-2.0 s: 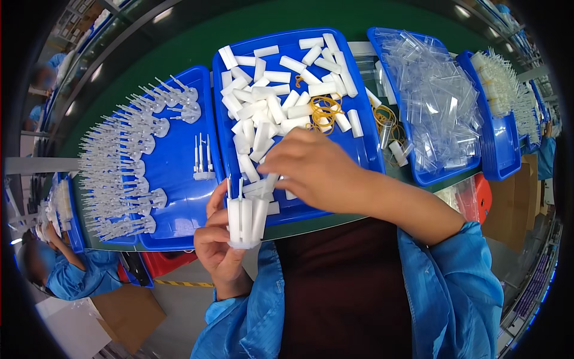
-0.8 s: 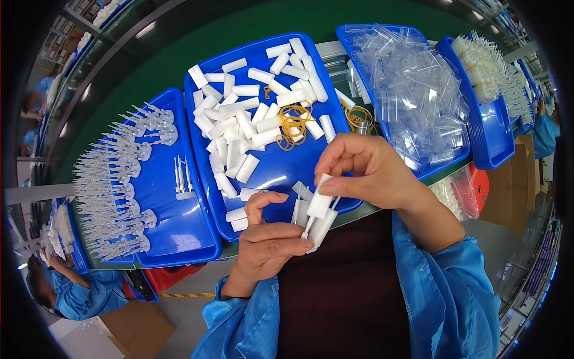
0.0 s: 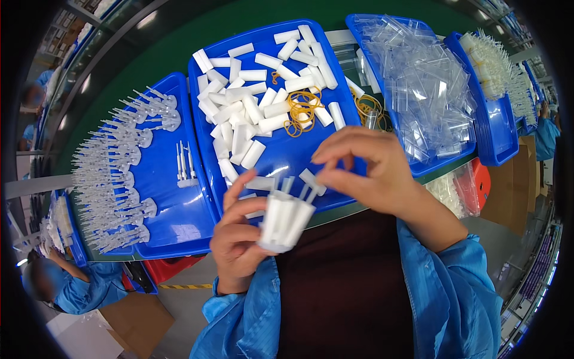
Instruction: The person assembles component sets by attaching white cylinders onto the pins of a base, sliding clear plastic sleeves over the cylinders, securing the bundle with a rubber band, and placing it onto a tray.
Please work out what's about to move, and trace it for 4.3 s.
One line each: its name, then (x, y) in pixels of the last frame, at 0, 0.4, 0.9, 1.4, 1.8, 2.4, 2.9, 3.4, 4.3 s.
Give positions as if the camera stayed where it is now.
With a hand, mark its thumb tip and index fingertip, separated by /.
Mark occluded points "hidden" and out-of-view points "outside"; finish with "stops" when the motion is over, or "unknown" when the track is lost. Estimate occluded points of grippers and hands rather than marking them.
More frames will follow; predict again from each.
white plastic base with pins: (282, 229) (266, 231) (315, 223) (323, 223) (329, 222) (333, 217) (334, 217) (331, 218) (320, 193)
white cylinder: (299, 222) (279, 221) hidden hidden hidden hidden hidden hidden hidden
white cylinder: (313, 181) (315, 179) (332, 167) (340, 172) (352, 181) (355, 179) (355, 183) (338, 213) hidden
left hand: (287, 251)/(268, 237) (274, 262)/(255, 240) (315, 256)/(313, 241) (317, 255)/(318, 236) (330, 252)/(332, 239) (336, 245)/(342, 234) (335, 244)/(340, 234) (334, 242)/(317, 216) (325, 202)/(320, 182)
right hand: (319, 185)/(327, 167) (321, 185)/(312, 166) (335, 184)/(328, 172) (349, 173)/(337, 163) (361, 174)/(353, 162) (363, 174)/(361, 159) (365, 181)/(367, 170) (350, 211)/(348, 198) (386, 137)/(393, 111)

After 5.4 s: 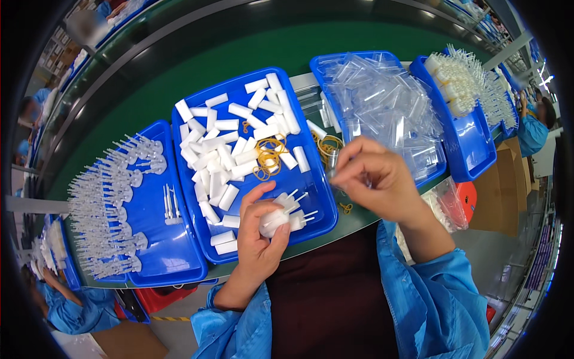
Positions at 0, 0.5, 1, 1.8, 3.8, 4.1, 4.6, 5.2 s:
clear plastic sleeve: (334, 169) (327, 197) (317, 194) (309, 198) (304, 199) (307, 202) (299, 226) hidden
left hand: (287, 224)/(279, 207) (295, 224)/(292, 206) unknown
right hand: (344, 187)/(335, 178) (322, 191)/(314, 166) (315, 192)/(307, 164) (313, 192)/(304, 176) (311, 197)/(302, 179) (314, 205)/(309, 186) (305, 229)/(307, 213) (309, 247)/(309, 236)

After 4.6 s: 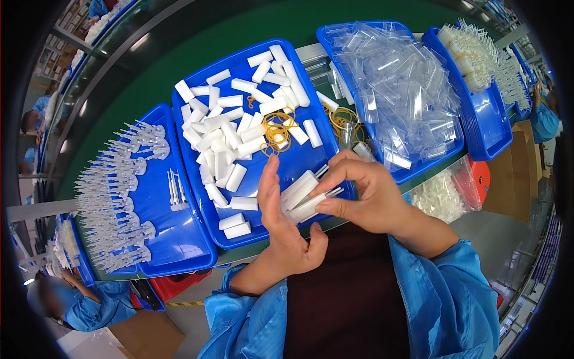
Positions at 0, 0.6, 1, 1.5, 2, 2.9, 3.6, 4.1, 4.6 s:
white plastic base with pins: (300, 201) (302, 204) (310, 201) (307, 196) (301, 189) (295, 185) (297, 184) (295, 184) (300, 188)
clear plastic sleeve: hidden hidden hidden (397, 64) (372, 138) (329, 169) (318, 178) (322, 180) (327, 181)
left hand: (310, 221)/(274, 177) (309, 217)/(304, 192) (316, 209)/(307, 193) (316, 204)/(306, 189) (314, 198)/(305, 182) (311, 192)/(302, 177) (310, 190)/(303, 177) (305, 189)/(303, 181) (315, 195)/(304, 183)
right hand: (318, 209)/(320, 191) (323, 229)/(323, 217) (376, 140)/(373, 122) (406, 73)/(398, 63) (377, 136)/(383, 126) (332, 175)/(329, 150) (335, 176)/(335, 155) (331, 185)/(333, 162) (334, 186)/(330, 166)

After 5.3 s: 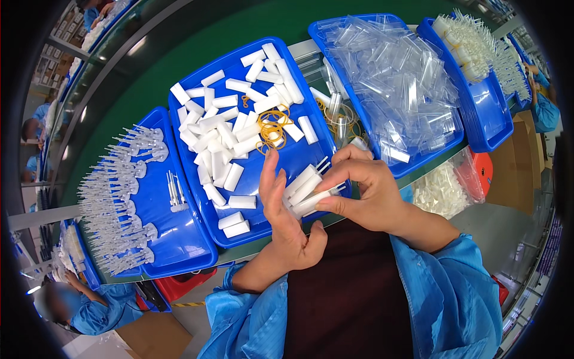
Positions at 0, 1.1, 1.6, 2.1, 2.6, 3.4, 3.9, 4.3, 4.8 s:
white plastic base with pins: (303, 195) (305, 200) (301, 195) (297, 189) (297, 185) (296, 180) (296, 182) (295, 189) (298, 189)
clear plastic sleeve: hidden hidden (422, 79) (340, 163) (327, 171) (318, 178) (317, 177) (318, 176) (324, 178)
left hand: (315, 219)/(281, 171) (308, 209)/(303, 189) (306, 204)/(303, 182) (306, 198)/(304, 178) (308, 193)/(303, 176) (296, 187)/(299, 175) (293, 185)/(298, 180) (299, 197)/(298, 182) (309, 203)/(294, 169)
right hand: (319, 209)/(321, 190) (445, 89)/(424, 74) (420, 95)/(419, 79) (339, 172)/(332, 136) (328, 174)/(318, 147) (325, 182)/(325, 158) (319, 185)/(318, 165) (321, 183)/(316, 162) (334, 188)/(334, 168)

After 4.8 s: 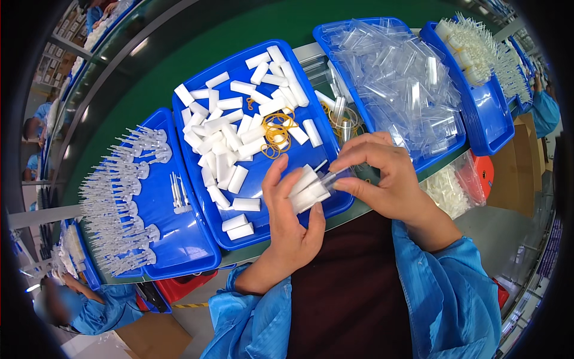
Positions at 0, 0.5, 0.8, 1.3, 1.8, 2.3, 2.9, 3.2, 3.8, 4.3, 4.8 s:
clear plastic sleeve: (330, 180) (322, 202) hidden hidden hidden hidden hidden hidden hidden hidden hidden
clear plastic sleeve: hidden hidden hidden hidden hidden (391, 119) (331, 163) (341, 163) (330, 171) (321, 185) (327, 178)
left hand: (314, 205)/(300, 171) (320, 222)/(291, 181) (313, 227)/(279, 173) (312, 213)/(301, 190) (306, 204)/(298, 187) (309, 200)/(306, 183) (310, 201)/(308, 185) (308, 199)/(306, 183) (314, 195)/(307, 178) (303, 191)/(306, 179) (314, 198)/(310, 184)
right hand: (340, 190)/(339, 170) (329, 209)/(327, 191) (330, 222)/(329, 206) (328, 223)/(331, 203) (404, 101)/(415, 80) (397, 124)/(391, 117) (339, 170)/(334, 137) (350, 168)/(341, 134) (341, 174)/(329, 149) (339, 185)/(334, 164) (339, 181)/(333, 164)

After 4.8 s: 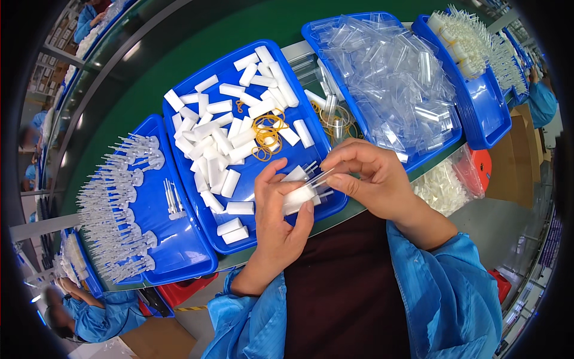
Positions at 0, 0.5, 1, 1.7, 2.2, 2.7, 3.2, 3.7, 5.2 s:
white plastic base with pins: (297, 193) (298, 191) (303, 196) (304, 210) (303, 211) (295, 199) (294, 194) (290, 188) (296, 193)
clear plastic sleeve: (318, 180) (323, 182) (315, 199) hidden hidden hidden hidden hidden hidden
clear plastic sleeve: hidden hidden hidden hidden hidden (400, 98) (323, 179) (320, 178) (316, 186)
left hand: (307, 200)/(302, 186) (305, 201)/(300, 181) (312, 217)/(289, 170) (310, 223)/(300, 201) (307, 217)/(298, 201) (302, 207)/(295, 191) (304, 201)/(297, 188) (303, 198)/(296, 181) (302, 200)/(297, 188)
right hand: (331, 182)/(324, 165) (328, 191)/(328, 166) (317, 208)/(311, 176) (322, 239)/(321, 231) (382, 88)/(400, 74) (396, 102)/(401, 82) (336, 179)/(325, 152) (335, 173)/(326, 158) (330, 184)/(323, 170)

